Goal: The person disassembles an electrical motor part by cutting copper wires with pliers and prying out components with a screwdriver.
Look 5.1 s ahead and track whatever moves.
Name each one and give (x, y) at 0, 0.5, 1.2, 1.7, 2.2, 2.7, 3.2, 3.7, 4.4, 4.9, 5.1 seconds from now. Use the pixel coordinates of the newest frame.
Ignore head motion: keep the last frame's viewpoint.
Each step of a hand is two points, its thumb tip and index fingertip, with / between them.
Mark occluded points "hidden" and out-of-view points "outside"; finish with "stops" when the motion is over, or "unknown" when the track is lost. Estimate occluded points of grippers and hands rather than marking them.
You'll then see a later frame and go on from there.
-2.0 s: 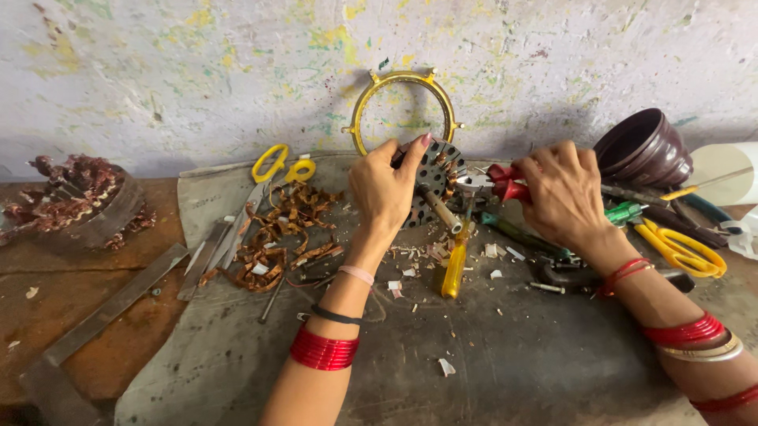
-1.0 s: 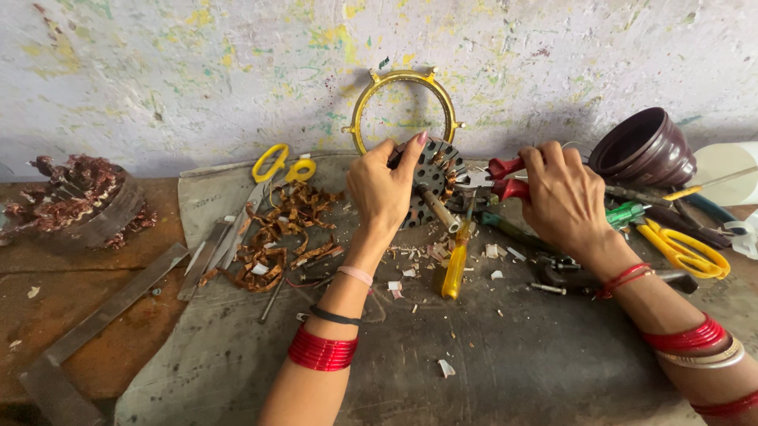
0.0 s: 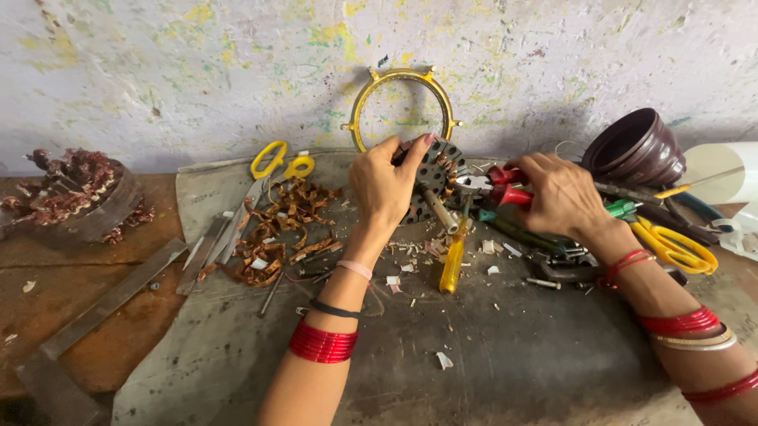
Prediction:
left hand: (430, 137)/(411, 154) (426, 134)/(400, 166) (428, 134)/(408, 156) (422, 131)/(409, 161) (426, 134)/(399, 169) (427, 135)/(396, 172) (427, 135)/(400, 170) (429, 137)/(406, 161) (435, 136)/(403, 170) stops
right hand: (508, 206)/(519, 170) (515, 192)/(525, 168) (509, 198)/(524, 164) (510, 200)/(516, 159) (505, 202)/(518, 166) (513, 195)/(513, 162) (507, 197)/(522, 168) (507, 205)/(517, 176) (535, 187)/(515, 159) (507, 197)/(518, 173) (511, 201)/(519, 177)

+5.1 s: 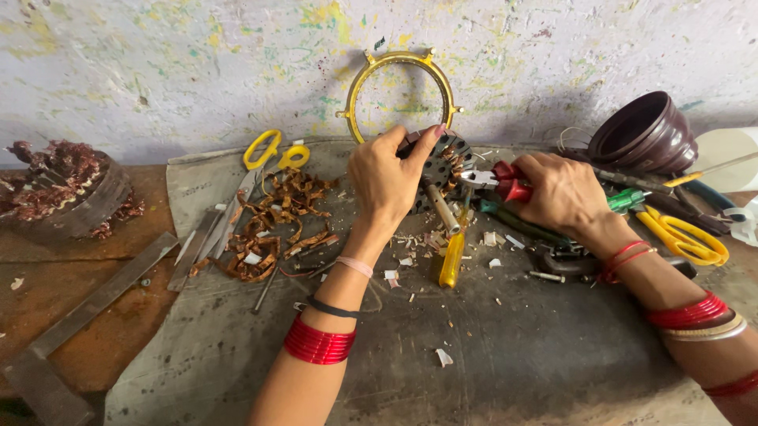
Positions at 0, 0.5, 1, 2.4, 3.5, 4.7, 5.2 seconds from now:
round slotted motor stator with shaft: (428, 173) (431, 175) (418, 166) (403, 168) stops
red-handled cutting pliers: (508, 181) (517, 183) (526, 157) (483, 160) (492, 167) (492, 160) (490, 160)
left hand: (438, 128)/(407, 158) (445, 135)/(410, 158) (413, 118)/(401, 147) (384, 117)/(379, 162) (396, 118)/(389, 151) (387, 121)/(389, 148) (385, 119)/(382, 153)
right hand: (514, 192)/(523, 167) (521, 202)/(520, 192) (525, 177)/(533, 178) (492, 177)/(501, 143) (492, 176)/(499, 156) (506, 160)/(503, 134) (496, 167)/(510, 140)

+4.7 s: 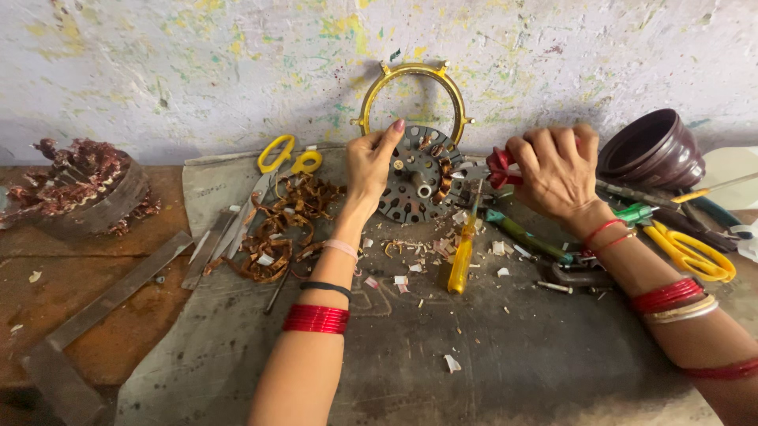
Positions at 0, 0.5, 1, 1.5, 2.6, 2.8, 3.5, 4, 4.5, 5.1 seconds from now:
round slotted motor stator with shaft: (417, 175) (415, 175) (417, 175) (420, 176) (425, 195) stops
red-handled cutting pliers: (501, 168) (499, 168) (508, 159) (511, 157) (509, 165) (508, 166) (508, 173) (508, 180) (509, 184) (521, 188)
left hand: (399, 127)/(400, 153) (397, 125)/(393, 158) (399, 126)/(397, 156) (409, 126)/(399, 162) (412, 141)/(409, 171) (410, 143)/(408, 164) (418, 145)/(400, 181) (420, 145)/(394, 179) (431, 146)/(407, 176) (422, 146)/(405, 169)
right hand: (515, 168)/(513, 143) (504, 175)/(519, 149) (519, 171)/(521, 122) (518, 165)/(526, 118) (522, 170)/(522, 125) (519, 167)/(520, 126) (506, 172)/(522, 139) (510, 179)/(525, 163) (538, 204)/(514, 186) (549, 214)/(518, 192)

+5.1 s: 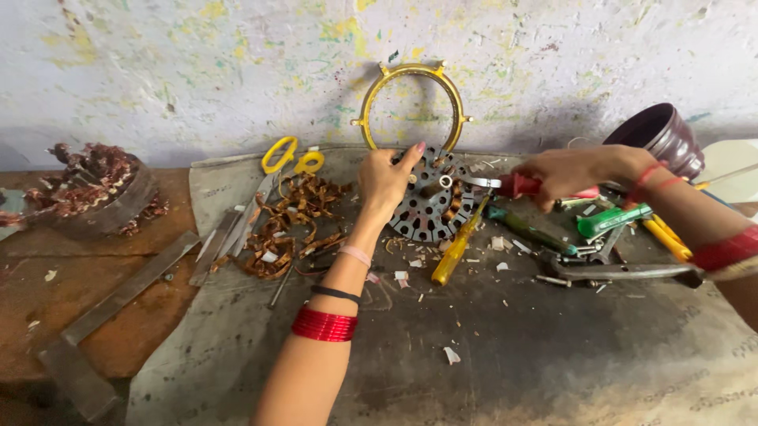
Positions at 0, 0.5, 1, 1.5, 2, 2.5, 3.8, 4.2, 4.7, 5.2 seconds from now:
round slotted motor stator with shaft: (429, 194) (430, 186) (429, 182) (431, 183) (432, 184) (436, 185) stops
red-handled cutting pliers: (521, 186) (546, 178) (519, 188) (516, 190) (517, 189) (519, 199) (524, 196) (523, 198) (521, 189) (522, 192)
left hand: (422, 146)/(406, 169) (422, 134)/(407, 170) (427, 130)/(413, 166) (436, 129)/(417, 168) (437, 132)/(418, 169) (444, 136)/(427, 167) (446, 137)/(422, 171) (450, 142)/(432, 172) (446, 135)/(415, 172) (446, 137)/(420, 172)
right hand: (550, 211)/(519, 190) (566, 193)/(576, 179) (534, 204)/(533, 170) (530, 204)/(535, 177) (534, 201)/(539, 173) (525, 212)/(541, 193) (529, 208)/(546, 191) (527, 207)/(539, 188) (544, 197)/(547, 172) (534, 201)/(545, 182)

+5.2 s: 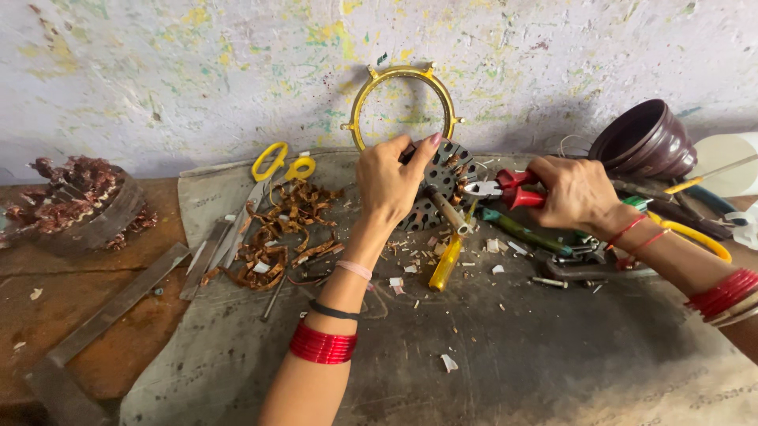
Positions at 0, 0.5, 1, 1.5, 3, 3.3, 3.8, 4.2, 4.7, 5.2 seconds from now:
round slotted motor stator with shaft: (431, 186) (432, 187) (416, 177) (409, 179) (414, 180) (415, 180) (418, 181) (424, 179) (423, 179) (418, 181)
red-handled cutting pliers: (514, 189) (525, 191) (526, 142) (495, 142) (496, 148) (496, 151) (499, 155) (510, 170) (516, 177) (534, 133)
left hand: (436, 136)/(411, 173) (434, 138)/(424, 159) (400, 129)/(396, 158) (395, 132)/(381, 167) (402, 132)/(383, 165) (404, 132)/(390, 163) (414, 131)/(396, 163) (434, 132)/(408, 153) (425, 134)/(418, 149) (412, 132)/(404, 144)
right hand: (527, 198)/(537, 179) (540, 212)/(537, 208) (531, 157)/(550, 129) (520, 151)/(511, 101) (515, 139)/(500, 107) (506, 152)/(506, 125) (511, 152)/(511, 127) (513, 169)/(525, 156) (529, 206)/(516, 198) (516, 144)/(510, 148)

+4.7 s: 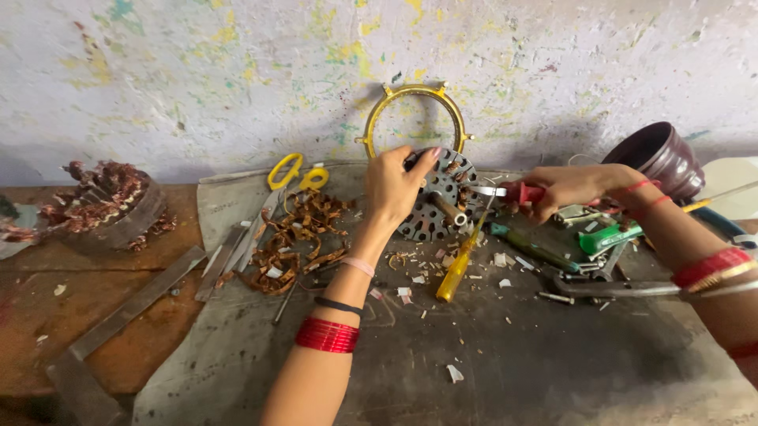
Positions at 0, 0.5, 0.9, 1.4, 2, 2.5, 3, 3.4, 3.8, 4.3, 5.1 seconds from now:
round slotted motor stator with shaft: (434, 194) (428, 195) (426, 196) (425, 194) (420, 194) (419, 194) (422, 193) (425, 195) (434, 199) (444, 208) (438, 214)
red-handled cutting pliers: (525, 194) (541, 152) (523, 168) (522, 175) (510, 185) (538, 183) (550, 195) stops
yellow-handled screwdriver: (463, 256) (463, 256) (463, 256) (463, 256) (463, 256) (463, 256) (463, 256) (457, 256) (533, 199) (606, 141) (594, 160)
left hand: (436, 151)/(429, 165) (424, 148)/(415, 160) (423, 151)/(413, 162) (420, 149)/(407, 171) (408, 149)/(395, 182) (407, 149)/(397, 179) (402, 147)/(397, 180) (420, 149)/(408, 179) (419, 149)/(404, 189) (438, 148)/(410, 174) (440, 162)/(436, 167)
right hand: (538, 223)/(525, 214) (525, 162)/(519, 166) (506, 204)/(506, 186) (515, 190)/(519, 174) (535, 197)/(517, 163) (563, 199)/(553, 164) (539, 190)/(535, 171) (475, 264)/(459, 245) (533, 208)/(536, 192) (595, 145)/(600, 135) (581, 159)/(595, 150)

